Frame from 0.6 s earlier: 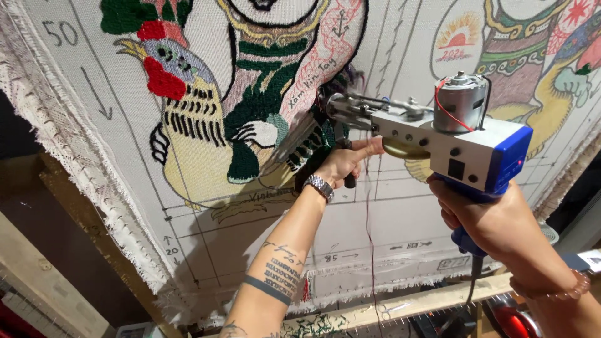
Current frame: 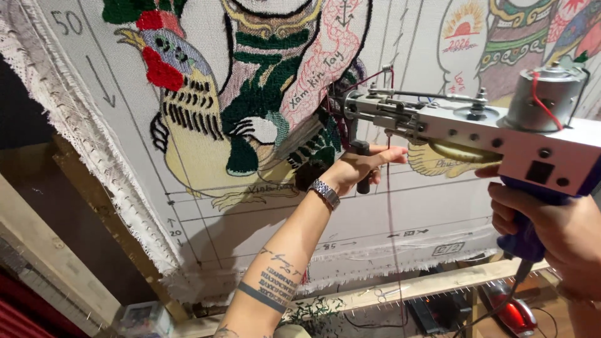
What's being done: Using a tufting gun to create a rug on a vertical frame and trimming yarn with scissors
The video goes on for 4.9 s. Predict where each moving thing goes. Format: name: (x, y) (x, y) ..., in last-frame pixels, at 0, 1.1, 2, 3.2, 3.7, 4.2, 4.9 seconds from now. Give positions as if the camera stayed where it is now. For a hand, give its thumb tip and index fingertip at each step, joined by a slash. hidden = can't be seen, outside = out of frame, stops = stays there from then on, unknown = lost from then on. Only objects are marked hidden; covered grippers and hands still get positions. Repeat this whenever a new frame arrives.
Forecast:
blue and silver tufting gun: (502, 146) (499, 153) (447, 140) (513, 163) (516, 161) (489, 151) (434, 135)
left hand: (399, 151)/(406, 152) (400, 164)/(405, 159) (381, 143)/(383, 148) (408, 163)/(412, 165) (412, 171)/(416, 169) (396, 166)/(400, 163) (377, 144)/(379, 147)
right hand: (490, 188)/(480, 174) (489, 208)/(482, 192) (432, 185)/(442, 185) (498, 208)/(491, 190) (503, 214)/(498, 196) (475, 205)/(470, 188) (414, 182)/(426, 184)

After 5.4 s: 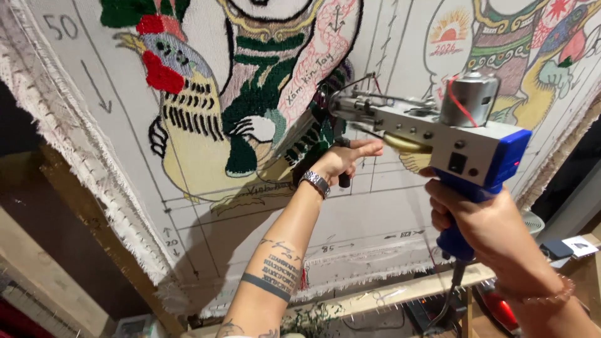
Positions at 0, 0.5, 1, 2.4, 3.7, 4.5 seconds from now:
blue and silver tufting gun: (443, 139) (521, 173) (525, 213) (349, 282) (316, 305) (317, 304)
left hand: (376, 150)/(382, 147) (413, 177)/(419, 175) (417, 214)/(427, 204) (298, 292)/(304, 299) (272, 316)/(287, 320) (272, 321)/(287, 321)
right hand: (427, 185)/(427, 181) (505, 222)/(496, 205) (522, 260)/(508, 243) (403, 197)/(390, 184) (322, 118)/(327, 114) (328, 119)/(329, 118)

